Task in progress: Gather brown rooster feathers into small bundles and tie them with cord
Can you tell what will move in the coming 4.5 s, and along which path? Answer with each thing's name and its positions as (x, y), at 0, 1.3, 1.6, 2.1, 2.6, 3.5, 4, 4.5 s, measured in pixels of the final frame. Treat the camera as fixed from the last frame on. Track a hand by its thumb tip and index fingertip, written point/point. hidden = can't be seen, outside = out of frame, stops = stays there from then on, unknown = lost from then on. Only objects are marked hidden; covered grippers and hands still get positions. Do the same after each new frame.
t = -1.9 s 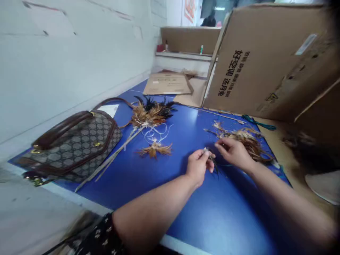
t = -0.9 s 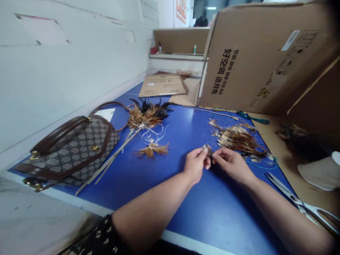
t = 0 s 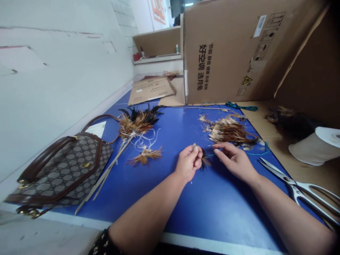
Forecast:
small brown feather bundle: (201, 155) (201, 151) (215, 164) (212, 164) (211, 162) (211, 161) (211, 162) (211, 169)
teal cord: (252, 154) (224, 153) (230, 150) (224, 152) (245, 152) (257, 153) (258, 153) (261, 153)
dark brown feather: hidden (234, 147) (246, 147) (235, 146) (214, 159) hidden hidden hidden
left hand: (200, 146)/(200, 151) (199, 146)/(200, 150) (212, 157)/(214, 164) (211, 155)/(212, 161) (210, 156)/(212, 160) (208, 154)/(206, 159) (209, 155)/(209, 161) (210, 160)/(208, 166)
right hand: (215, 152)/(213, 148) (245, 146)/(234, 142) (256, 149)/(251, 150) (239, 144)/(240, 146) (215, 157)/(214, 158) (223, 154)/(220, 149) (221, 154)/(220, 157) (224, 150)/(223, 153)

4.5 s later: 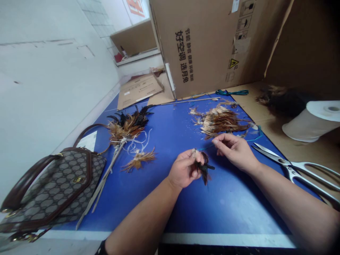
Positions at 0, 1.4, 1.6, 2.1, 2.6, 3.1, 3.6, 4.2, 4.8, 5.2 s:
small brown feather bundle: (201, 164) (195, 154) (198, 153) (201, 157) (202, 159) (205, 164) (207, 169) (207, 168) (201, 159) (199, 156)
teal cord: (249, 140) (240, 140) (238, 140) (239, 140) (239, 140) (240, 141) (242, 141) (249, 140) (213, 145) (250, 140)
brown feather tuft: hidden hidden hidden hidden hidden hidden hidden hidden (219, 129) (205, 141)
left hand: (198, 156)/(198, 161) (194, 146)/(196, 148) (199, 149)/(200, 156) (200, 151)/(201, 158) (203, 152)/(202, 160) (206, 156)/(206, 165) (209, 160)/(207, 168) (210, 158)/(209, 162) (201, 150)/(203, 152) (198, 148)/(200, 149)
right hand: (213, 142)/(214, 145) (206, 151)/(208, 155) (203, 156)/(206, 162) (201, 155)/(210, 160) (205, 155)/(207, 155) (207, 154)/(200, 150) (208, 157)/(203, 159) (211, 144)/(206, 140) (224, 133)/(224, 131) (212, 142)/(215, 139)

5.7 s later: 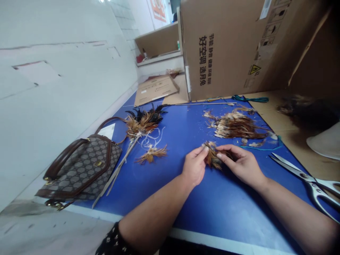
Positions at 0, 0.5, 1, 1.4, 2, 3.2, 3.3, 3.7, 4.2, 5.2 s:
small brown feather bundle: (211, 155) (209, 154) (210, 155) (212, 157) (214, 157) (206, 153) (213, 158) (217, 159) (217, 160) (222, 177)
teal cord: (253, 148) (255, 149) (266, 150) (259, 149) stops
left hand: (210, 148)/(212, 146) (208, 146)/(209, 147) (211, 148)/(210, 148) (213, 150)/(212, 151) (215, 151)/(215, 151) (208, 147)/(207, 148) (213, 151)/(214, 153) (218, 154)/(220, 157) (218, 154)/(219, 157) (229, 168)/(226, 175)
right hand: (218, 155)/(216, 150) (219, 155)/(218, 150) (225, 151)/(222, 148) (220, 154)/(221, 157) (219, 155)/(220, 159) (221, 155)/(222, 160) (221, 154)/(221, 158) (218, 154)/(221, 159) (222, 152)/(220, 146) (223, 160)/(225, 167)

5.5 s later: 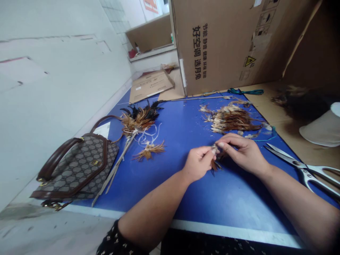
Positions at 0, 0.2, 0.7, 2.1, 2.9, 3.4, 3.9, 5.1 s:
small brown feather bundle: (215, 157) (204, 149) (204, 149) (205, 152) (206, 153) (205, 152) (204, 153) (208, 159)
teal cord: (260, 140) (216, 145) (218, 144) (220, 142) (249, 139) (243, 138) (252, 139) (228, 141)
left hand: (218, 150)/(218, 156) (204, 140)/(207, 142) (203, 141)/(208, 142) (208, 141)/(209, 145) (209, 143)/(209, 146) (207, 141)/(204, 144) (209, 142)/(209, 146) (217, 148)/(216, 154)
right hand: (220, 145)/(217, 147) (225, 146)/(223, 147) (228, 139)/(226, 140) (234, 135)/(230, 140) (220, 153)/(220, 154) (216, 162)/(220, 167) (220, 146)/(220, 149) (249, 132)/(245, 133)

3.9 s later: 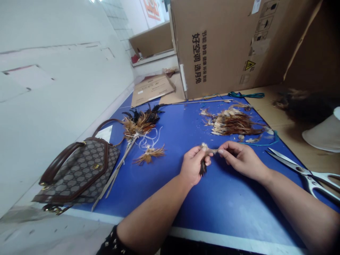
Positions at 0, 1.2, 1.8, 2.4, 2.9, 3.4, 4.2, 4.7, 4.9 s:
small brown feather bundle: (203, 158) (208, 165) (206, 160) (207, 159) (211, 161) (214, 167) (205, 167) (205, 160) (206, 160)
teal cord: (252, 145) (228, 146) (222, 148) (246, 145) (251, 145) (259, 146) (247, 144) (226, 146) (226, 145)
brown feather: hidden (245, 136) (231, 138) (213, 152) hidden hidden hidden hidden hidden
left hand: (208, 147)/(209, 151) (217, 153)/(215, 159) (212, 149)/(213, 153) (212, 150)/(215, 155) (216, 153)/(219, 157) (222, 161)/(220, 169) (219, 159)/(219, 163) (210, 150)/(211, 154) (211, 150)/(212, 154)
right hand: (219, 151)/(220, 154) (250, 136)/(246, 137) (233, 140)/(233, 142) (211, 154)/(214, 159) (216, 155)/(211, 145) (221, 156)/(219, 160) (220, 156)/(212, 155) (247, 138)/(245, 139) (242, 139)/(242, 140)

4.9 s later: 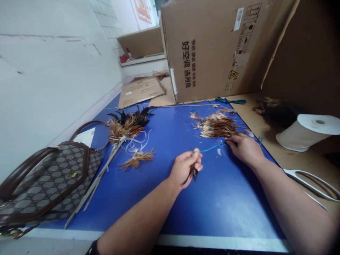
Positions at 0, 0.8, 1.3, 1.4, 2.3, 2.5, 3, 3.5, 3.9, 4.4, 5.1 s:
teal cord: (213, 147) (241, 148) (238, 148) (241, 148) (233, 147) (233, 146) (241, 147) (203, 149) (202, 150) (250, 146) (244, 147)
brown feather: (227, 142) (203, 153) (201, 152) (202, 152) (199, 152) hidden hidden hidden hidden hidden hidden
pale-tipped brown feather clump: hidden hidden hidden hidden hidden hidden hidden (216, 134) (216, 138) (212, 152) (210, 152)
right hand: (228, 141)/(227, 142) (207, 150)/(207, 154) (206, 155)/(207, 157) (210, 152)/(209, 152) (202, 153)/(203, 157) (201, 153)/(203, 159) (208, 146)/(208, 140) (218, 140)/(217, 138) (218, 142)/(217, 136) (218, 141)/(217, 140) (212, 150)/(212, 153)

